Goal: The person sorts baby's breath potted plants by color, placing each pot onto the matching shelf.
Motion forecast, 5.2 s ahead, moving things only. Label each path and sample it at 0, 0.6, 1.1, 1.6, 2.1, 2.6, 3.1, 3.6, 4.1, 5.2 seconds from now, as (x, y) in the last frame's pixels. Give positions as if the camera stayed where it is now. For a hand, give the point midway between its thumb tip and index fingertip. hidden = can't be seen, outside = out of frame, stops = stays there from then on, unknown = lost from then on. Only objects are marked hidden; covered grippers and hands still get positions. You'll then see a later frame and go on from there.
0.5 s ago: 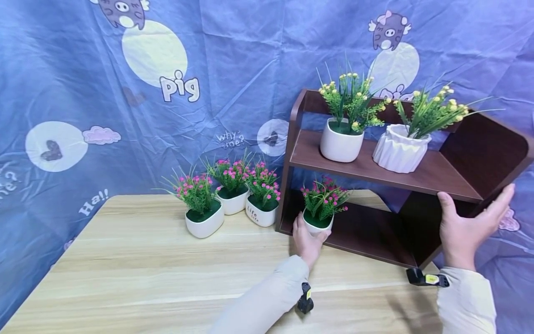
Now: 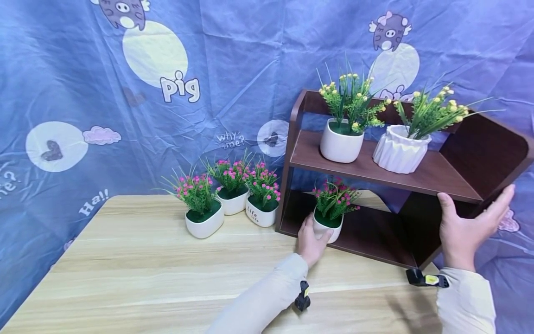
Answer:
white pot with pink flowers: (329, 219) (341, 223) (355, 225) (364, 226) stops
left hand: (329, 222) (341, 230) (354, 236) (364, 239) (359, 238) (348, 237) (328, 234) (307, 236) (279, 239) (186, 226)

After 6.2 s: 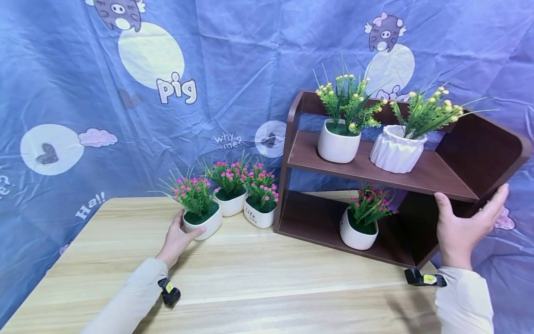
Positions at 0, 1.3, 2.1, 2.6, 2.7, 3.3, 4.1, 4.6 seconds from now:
white pot with pink flowers: (200, 213) (198, 218) (240, 238) (274, 240) (281, 238) (305, 239) (329, 239) (322, 222)
left hand: (195, 219) (195, 223) (236, 244) (271, 245) (278, 244) (303, 246) (327, 245) (322, 228)

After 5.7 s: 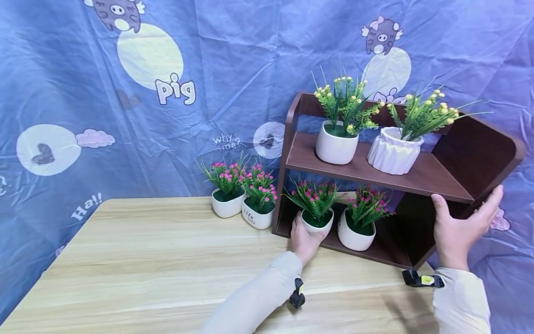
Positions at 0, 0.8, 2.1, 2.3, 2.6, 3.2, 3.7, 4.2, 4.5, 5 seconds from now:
white pot with pink flowers: (359, 226) (359, 226) (366, 227) (366, 227) (366, 227) (378, 229) (390, 230) (395, 231) stops
white pot with pink flowers: (317, 216) (324, 218) (333, 219) (333, 219) (333, 219) (344, 222) (356, 224) (361, 226) stops
left hand: (318, 222) (323, 223) (333, 225) (334, 224) (333, 225) (344, 229) (354, 234) (361, 238) (363, 240) (349, 237)

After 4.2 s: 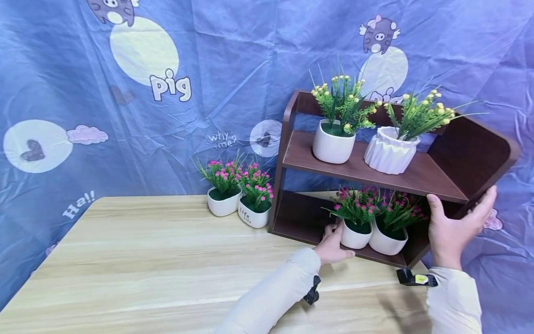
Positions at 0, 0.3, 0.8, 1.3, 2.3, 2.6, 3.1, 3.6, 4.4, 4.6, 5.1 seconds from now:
left hand: (357, 237) (359, 239) (345, 236) (330, 239) (249, 234) (223, 215) (213, 200) (216, 198) (220, 200) (220, 201) (215, 204)

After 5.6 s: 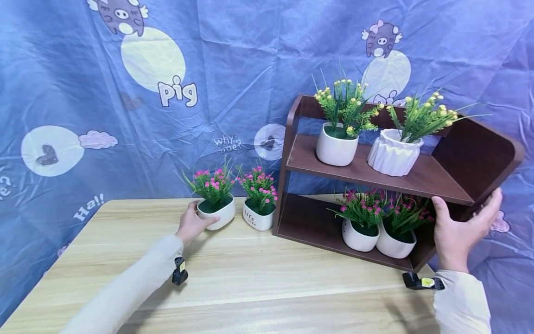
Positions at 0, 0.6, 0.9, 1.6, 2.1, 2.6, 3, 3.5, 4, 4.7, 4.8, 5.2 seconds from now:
white pot with pink flowers: (215, 203) (213, 214) (217, 217) (238, 229) (257, 235) (287, 237) (305, 229) (312, 219) (315, 215) (322, 216) stops
left hand: (212, 210) (209, 223) (212, 227) (234, 238) (252, 242) (282, 243) (301, 235) (311, 226) (317, 223) (324, 225) (326, 225) (329, 226)

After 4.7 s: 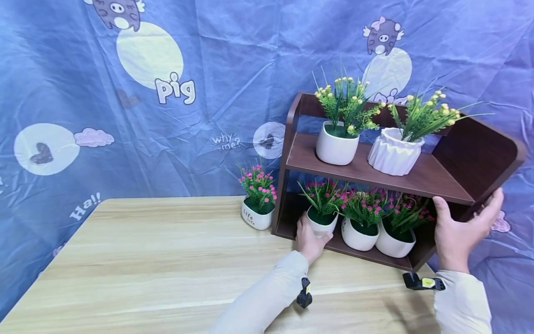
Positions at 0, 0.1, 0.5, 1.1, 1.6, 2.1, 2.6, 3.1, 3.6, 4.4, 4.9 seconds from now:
left hand: (324, 224) (325, 225) (328, 226) (334, 233) (333, 234) (326, 233) (313, 236) (290, 241) (260, 241) (246, 206) (250, 208)

